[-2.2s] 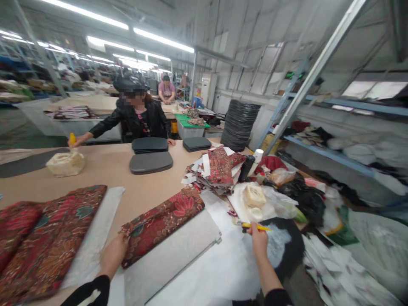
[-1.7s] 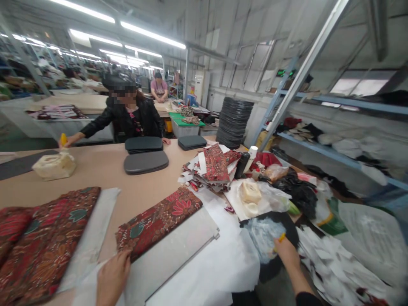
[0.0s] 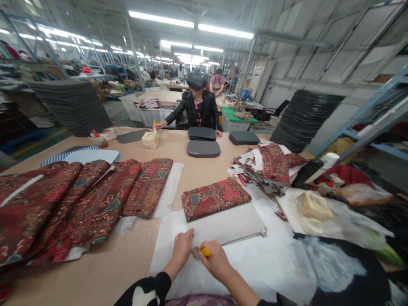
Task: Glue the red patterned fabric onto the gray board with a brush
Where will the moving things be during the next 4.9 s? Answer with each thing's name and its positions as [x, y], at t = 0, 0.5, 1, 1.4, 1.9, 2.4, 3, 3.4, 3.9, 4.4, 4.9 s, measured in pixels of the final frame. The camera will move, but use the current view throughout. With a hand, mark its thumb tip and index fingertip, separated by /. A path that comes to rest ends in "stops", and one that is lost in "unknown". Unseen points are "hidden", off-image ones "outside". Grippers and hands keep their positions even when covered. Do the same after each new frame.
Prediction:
yellow-handled glue brush: [203, 252] [261, 228] [270, 224] [269, 227] [341, 251] [361, 277] [238, 237] [237, 234] [274, 227] [254, 229] [228, 238]
red patterned fabric piece with gray backing: [224, 225] [224, 225] [226, 226] [227, 222] [221, 210] [216, 199] stops
left hand: [190, 236]/[194, 232] [193, 243]/[195, 249] [194, 234]/[195, 238] [196, 216]/[198, 216] unknown
right hand: [203, 252]/[202, 253] [255, 226]/[253, 229] [269, 221]/[270, 224] [269, 224]/[269, 227] [341, 247]/[332, 248] [357, 271]/[351, 273] [240, 235]/[238, 237] [238, 233]/[236, 234] [273, 226]/[272, 228] [253, 227]/[250, 229] [226, 238]/[224, 239]

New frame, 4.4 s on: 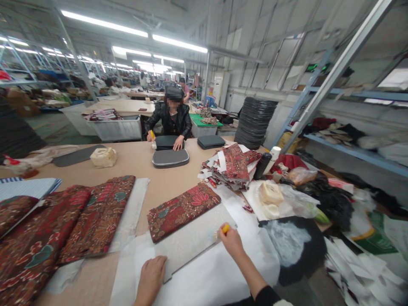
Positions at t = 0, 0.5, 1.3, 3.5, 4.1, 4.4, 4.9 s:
yellow-handled glue brush: [223, 230] [199, 248] [176, 264] [287, 232] [311, 240] [218, 242] [222, 237]
red patterned fabric piece with gray backing: [194, 239] [194, 239] [194, 239] hidden [185, 210] stops
right hand: [222, 229]/[220, 231] [197, 249]/[195, 251] [175, 262]/[175, 264] [291, 230]/[288, 230] [301, 235]/[299, 233] [218, 243]/[215, 243] [217, 237]/[215, 238]

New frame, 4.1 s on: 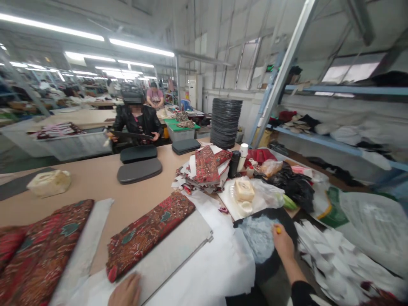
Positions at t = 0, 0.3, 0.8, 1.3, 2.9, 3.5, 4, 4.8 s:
yellow-handled glue brush: [277, 230] [184, 259] [190, 251] [164, 273] [207, 229] [201, 238] [191, 251] [167, 266]
red patterned fabric piece with gray backing: [169, 258] [169, 258] [169, 258] [169, 258] [166, 255] [163, 251] [155, 225] [151, 227]
left hand: [137, 292]/[142, 282] outside/[131, 296] outside/[129, 296] [115, 304]/[123, 290] [120, 301]/[127, 301] [126, 262]/[134, 256] [113, 245]/[117, 243] [120, 300]/[126, 291]
right hand: [268, 227]/[267, 225] [183, 261]/[181, 261] [185, 253]/[184, 254] [159, 276]/[158, 278] [207, 227]/[209, 230] [203, 235]/[203, 238] [196, 239]/[198, 246] [168, 268]/[166, 267]

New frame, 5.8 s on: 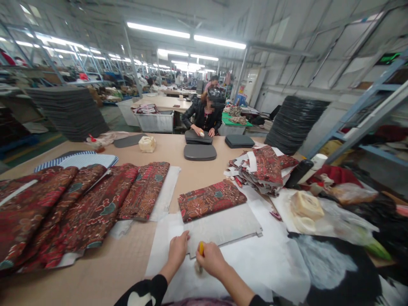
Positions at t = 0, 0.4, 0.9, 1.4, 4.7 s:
yellow-handled glue brush: [201, 252] [201, 246] [235, 232] [208, 242] [337, 273]
left hand: [186, 237]/[188, 232] [187, 239]/[190, 235] [188, 247]/[192, 248] [187, 251]/[192, 246] [196, 245]/[195, 241]
right hand: [198, 251]/[197, 253] [203, 246]/[201, 246] [230, 233]/[228, 235] [204, 246]/[203, 245] [339, 271]/[333, 272]

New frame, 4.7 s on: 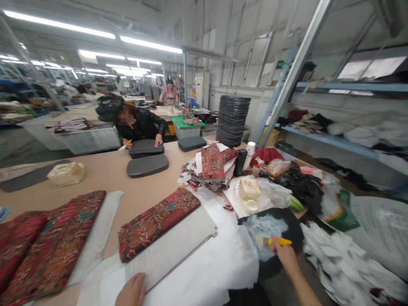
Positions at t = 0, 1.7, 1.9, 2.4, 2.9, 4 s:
yellow-handled glue brush: [273, 241] hidden [188, 246] [158, 272] [142, 301] [180, 258]
left hand: [142, 286]/[144, 279] [133, 293]/[139, 282] [132, 291]/[138, 280] [126, 286]/[133, 275] [124, 285]/[131, 274] [131, 290]/[138, 292]

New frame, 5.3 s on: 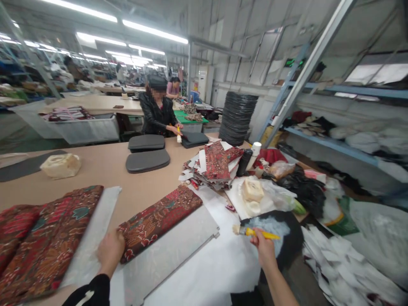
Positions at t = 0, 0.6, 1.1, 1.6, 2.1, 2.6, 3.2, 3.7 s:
yellow-handled glue brush: [255, 232] [286, 223] [262, 227] [182, 255] [147, 288] [139, 301] [179, 252] [203, 235]
left hand: [120, 234]/[120, 232] [209, 269]/[209, 254] [183, 285]/[182, 287] [128, 302]/[134, 286] [122, 290]/[131, 276] [119, 288]/[126, 274] [123, 301]/[133, 292] [128, 294]/[135, 299]
right hand: [253, 227]/[253, 230] [283, 221]/[278, 226] [262, 222]/[258, 230] [184, 254]/[183, 255] [148, 286]/[148, 286] outside [179, 251]/[181, 254] [199, 238]/[198, 239]

